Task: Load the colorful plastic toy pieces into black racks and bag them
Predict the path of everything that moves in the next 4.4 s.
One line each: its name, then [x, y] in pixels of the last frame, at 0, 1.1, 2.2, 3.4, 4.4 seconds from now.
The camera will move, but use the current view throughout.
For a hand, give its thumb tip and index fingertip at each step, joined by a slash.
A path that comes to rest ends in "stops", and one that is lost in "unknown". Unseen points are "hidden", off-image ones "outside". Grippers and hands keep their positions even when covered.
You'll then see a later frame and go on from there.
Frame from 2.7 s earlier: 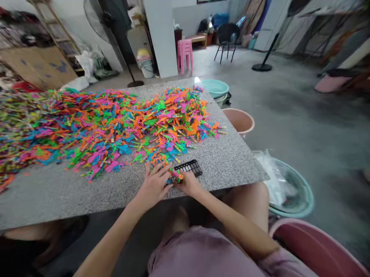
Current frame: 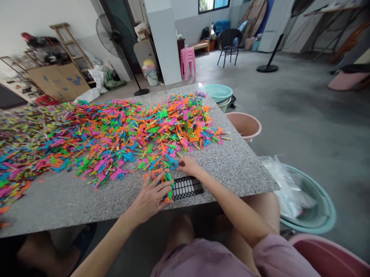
black plastic rack: [182, 189] [178, 188] [174, 187] [177, 185] [178, 186]
blue and green toy pieces: [173, 162] [172, 162] [184, 172] [171, 181] hidden
right hand: [178, 169]/[179, 168] [179, 174]/[177, 167] [178, 177]/[175, 175] [174, 178]/[168, 176] [206, 163]/[208, 161]

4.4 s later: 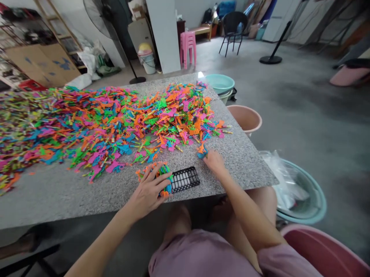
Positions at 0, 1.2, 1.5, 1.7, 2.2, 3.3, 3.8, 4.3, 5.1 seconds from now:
pink and blue toy pieces: hidden [175, 145] [180, 154] [184, 169] [185, 163] [175, 173] hidden hidden hidden
pink and green toy pieces: hidden hidden hidden hidden hidden hidden hidden [181, 165] [185, 175]
left hand: [170, 193]/[172, 186] [173, 191]/[175, 180] [173, 191]/[176, 180] [172, 192]/[175, 180] [171, 193]/[175, 181] [170, 193]/[174, 182] [174, 193]/[178, 181] [173, 190]/[178, 178] [173, 189]/[177, 178]
right hand: [207, 157]/[208, 155] [179, 153]/[181, 145] [184, 163]/[184, 163] [190, 174]/[190, 173] [179, 176]/[179, 174] [177, 176]/[171, 170] [180, 156]/[173, 151] [186, 163]/[181, 160] [180, 190]/[180, 190]

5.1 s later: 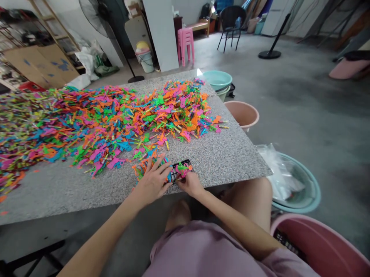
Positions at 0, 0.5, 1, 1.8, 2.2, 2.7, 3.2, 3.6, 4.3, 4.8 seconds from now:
pink and green toy pieces: [183, 169] [185, 169] [175, 178] hidden hidden hidden hidden hidden hidden hidden
orange and pink toy pieces: hidden hidden hidden [185, 150] [175, 164] [170, 166] hidden hidden hidden hidden
pink and green toy pieces: hidden hidden hidden hidden [186, 147] [186, 147] [187, 150] [183, 172] hidden hidden
orange and green toy pieces: hidden hidden hidden hidden hidden hidden [196, 133] [196, 133] [195, 134] [193, 152]
right hand: [178, 183]/[178, 184] [178, 178]/[179, 178] [179, 180]/[176, 176] [193, 142]/[187, 142] [172, 167]/[170, 166] [172, 166]/[168, 163] [190, 160]/[190, 157] [178, 181]/[177, 181] [202, 143]/[202, 139] [185, 165]/[188, 165]

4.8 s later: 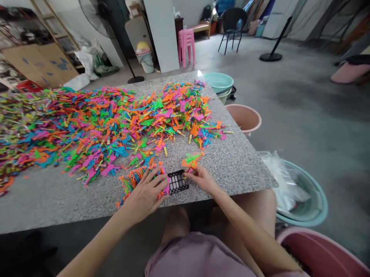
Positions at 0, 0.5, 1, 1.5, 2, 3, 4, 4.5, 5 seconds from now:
orange and green toy pieces: [192, 161] [179, 167] [168, 173] hidden hidden hidden hidden hidden hidden
green and orange toy pieces: hidden hidden hidden hidden hidden [195, 157] [208, 162] [191, 182] [171, 184]

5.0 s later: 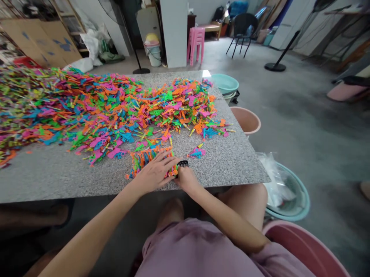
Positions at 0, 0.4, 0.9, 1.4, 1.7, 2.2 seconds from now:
pink and blue toy pieces: [197, 152] [195, 153] [194, 157] [193, 153] [185, 152] [188, 150]
right hand: [175, 179]/[175, 175] [202, 147]/[198, 148] [190, 165]/[192, 164] [185, 163]/[188, 162] [179, 163]/[179, 161] [180, 161]/[181, 162]

